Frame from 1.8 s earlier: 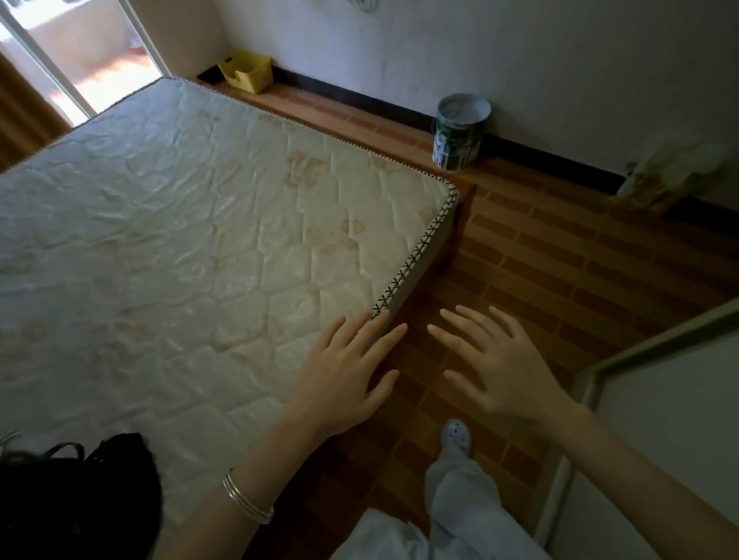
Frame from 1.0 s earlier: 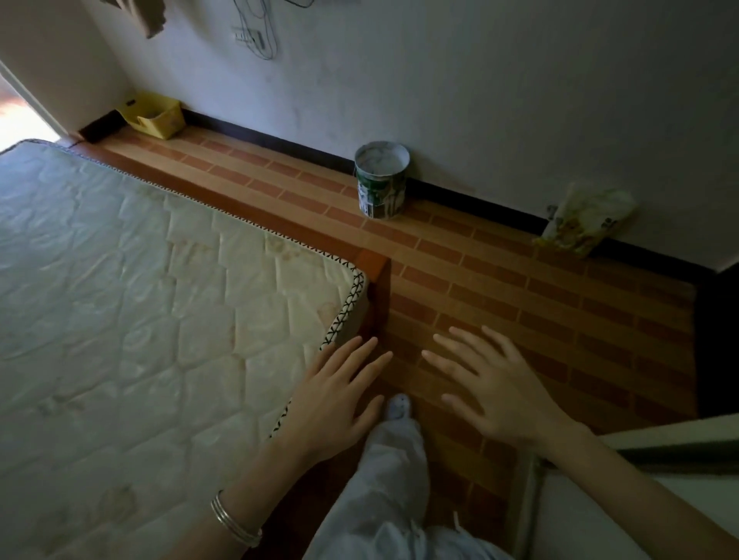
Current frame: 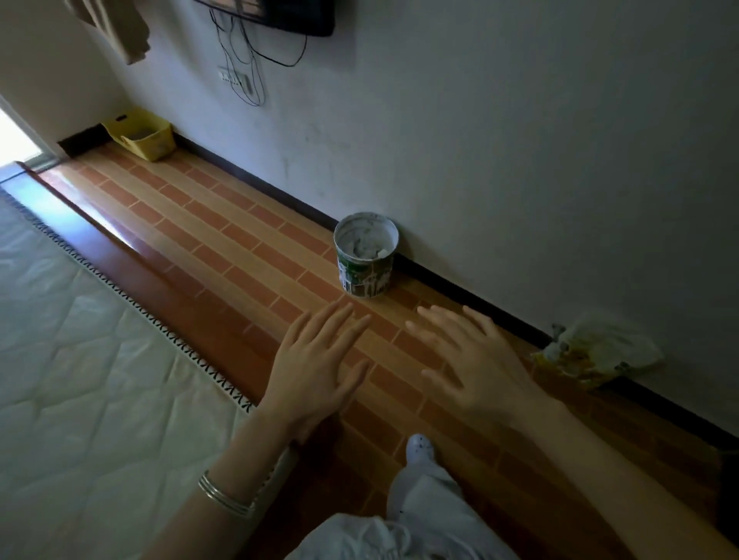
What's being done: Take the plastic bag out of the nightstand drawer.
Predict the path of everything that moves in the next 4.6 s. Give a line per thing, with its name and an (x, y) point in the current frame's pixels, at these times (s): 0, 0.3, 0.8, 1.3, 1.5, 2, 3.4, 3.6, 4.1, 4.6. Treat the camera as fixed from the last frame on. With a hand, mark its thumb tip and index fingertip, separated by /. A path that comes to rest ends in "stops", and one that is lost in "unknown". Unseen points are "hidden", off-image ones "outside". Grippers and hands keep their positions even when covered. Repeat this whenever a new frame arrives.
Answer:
left hand: (368, 355)/(367, 315) (385, 251)/(372, 223) (329, 194)/(317, 179) (240, 120)/(227, 111) (217, 98)/(206, 96) (154, 53)/(141, 48) outside outside outside outside
right hand: (422, 364)/(410, 316) (428, 243)/(414, 209) (358, 187)/(342, 168) (267, 117)/(252, 106) (244, 104)/(228, 92) (175, 45)/(162, 39) outside outside outside outside

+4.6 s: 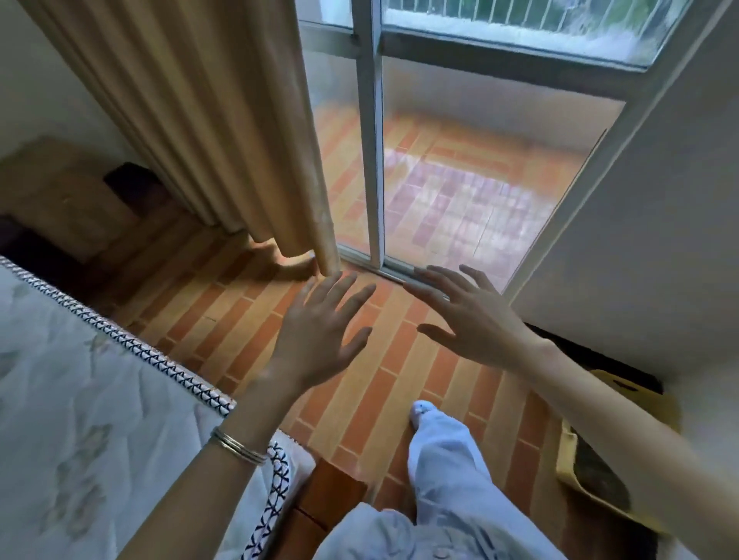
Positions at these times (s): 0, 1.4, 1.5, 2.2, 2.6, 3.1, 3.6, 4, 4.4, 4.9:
left hand: (369, 325)/(368, 287) (150, 159)/(139, 146) (142, 158)/(132, 149) (73, 108)/(63, 105) outside outside outside outside outside (65, 216)/(60, 212)
right hand: (418, 328)/(408, 283) (188, 149)/(171, 134) (181, 147)/(165, 135) (99, 92)/(88, 91) (32, 90)/(14, 80) outside outside outside (7, 141)/(1, 141) (81, 208)/(70, 204)

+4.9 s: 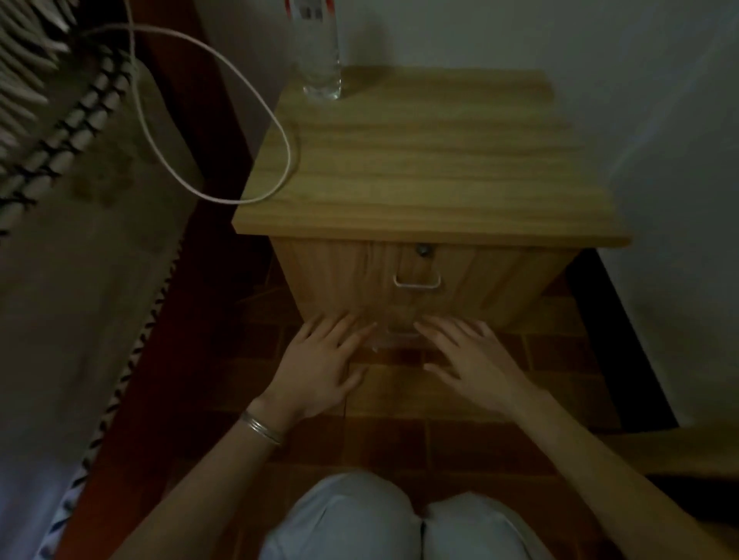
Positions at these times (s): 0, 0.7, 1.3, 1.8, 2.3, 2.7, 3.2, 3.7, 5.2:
translucent plastic bag: hidden hidden hidden hidden hidden (392, 289) (392, 289) (392, 289) (401, 350)
wooden nightstand drawer: (420, 277) (420, 277) (420, 277) (419, 278) (425, 297) (426, 312) (428, 331) (429, 374) (426, 387)
left hand: (367, 365)/(372, 325) (358, 356)/(366, 314) (368, 357)/(376, 317) (372, 353)/(381, 309) (365, 379)/(378, 329) (371, 388)/(381, 338) (371, 406)/(385, 354) (364, 462)/(385, 409) (369, 356)/(373, 306)
right hand: (424, 364)/(415, 322) (420, 332)/(416, 289) (418, 337)/(415, 299) (415, 325)/(420, 285) (428, 333)/(422, 315) (428, 348)/(421, 329) (436, 354)/(424, 346) (438, 405)/(424, 396) (431, 357)/(422, 343)

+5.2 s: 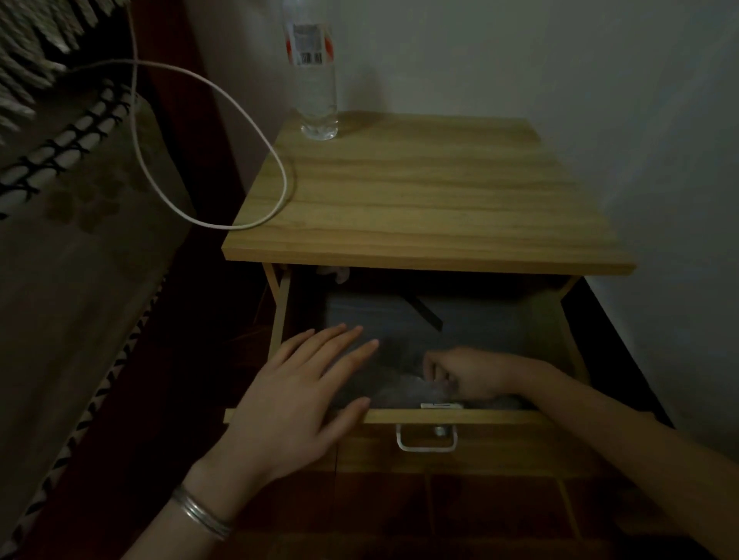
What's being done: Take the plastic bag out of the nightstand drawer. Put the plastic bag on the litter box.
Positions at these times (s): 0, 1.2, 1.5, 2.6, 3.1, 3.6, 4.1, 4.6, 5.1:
translucent plastic bag: (402, 388) (465, 549) outside (434, 491) (434, 478) (448, 424) (468, 392) hidden hidden
wooden nightstand drawer: (432, 430) (432, 430) (432, 430) (425, 392) (427, 393) (415, 307) (419, 307) (419, 307) hidden
left hand: (369, 391)/(373, 336) (359, 526)/(394, 470) (363, 495)/(395, 437) (406, 413)/(407, 409) (405, 412)/(406, 414) (393, 322)/(399, 324) (406, 347)/(413, 338) (648, 38)/(623, 53) unknown
right hand: (435, 396)/(424, 381) (526, 546)/(514, 543) outside/(483, 546) (477, 494)/(469, 484) (474, 477)/(463, 466) (504, 441)/(497, 427) (517, 413)/(509, 400) unknown

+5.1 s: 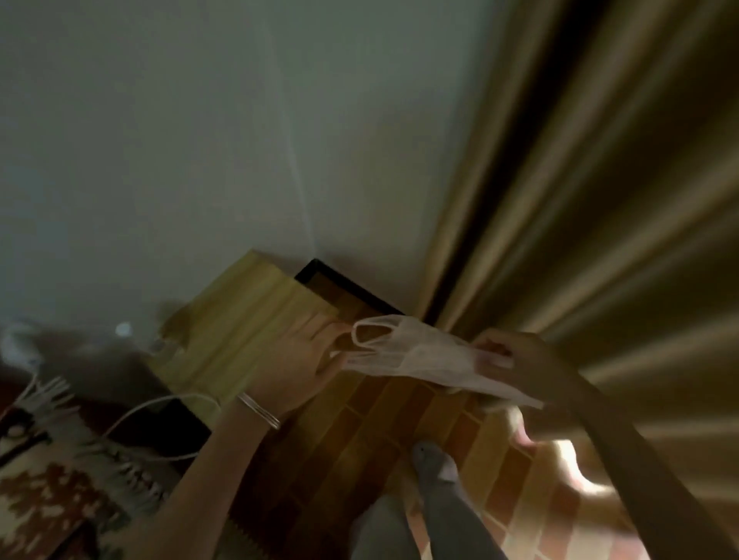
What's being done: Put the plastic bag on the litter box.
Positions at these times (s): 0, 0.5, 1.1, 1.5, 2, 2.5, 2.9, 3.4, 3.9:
translucent plastic bag: (425, 354) outside outside hidden hidden hidden hidden hidden outside
left hand: (347, 350)/(349, 333) (711, 526)/(717, 488) outside unknown
right hand: (477, 362)/(469, 356) outside unknown

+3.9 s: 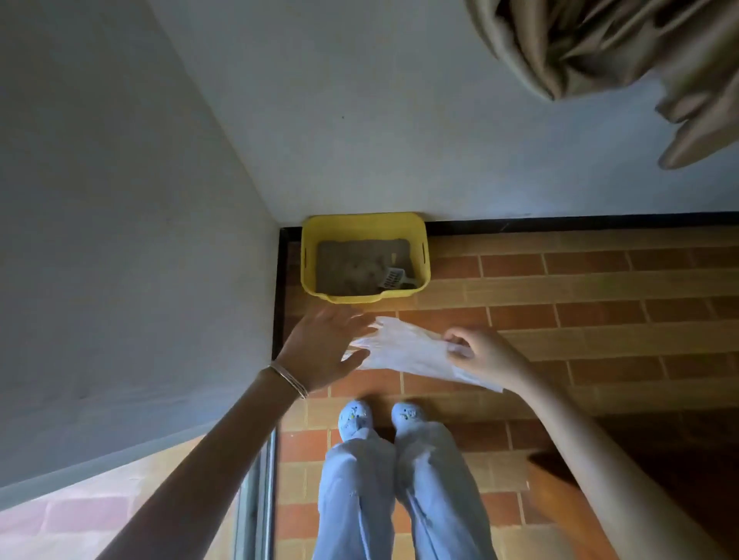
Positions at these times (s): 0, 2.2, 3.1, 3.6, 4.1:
translucent plastic bag: (413, 351) (388, 353) (396, 352) (384, 359) (383, 351)
left hand: (365, 350)/(368, 323) (361, 348)/(363, 335) (369, 342)/(369, 341) (374, 339)/(374, 337) (361, 345)/(364, 345)
right hand: (450, 349)/(446, 348) (377, 332)/(373, 328) (403, 325)/(398, 319) unknown

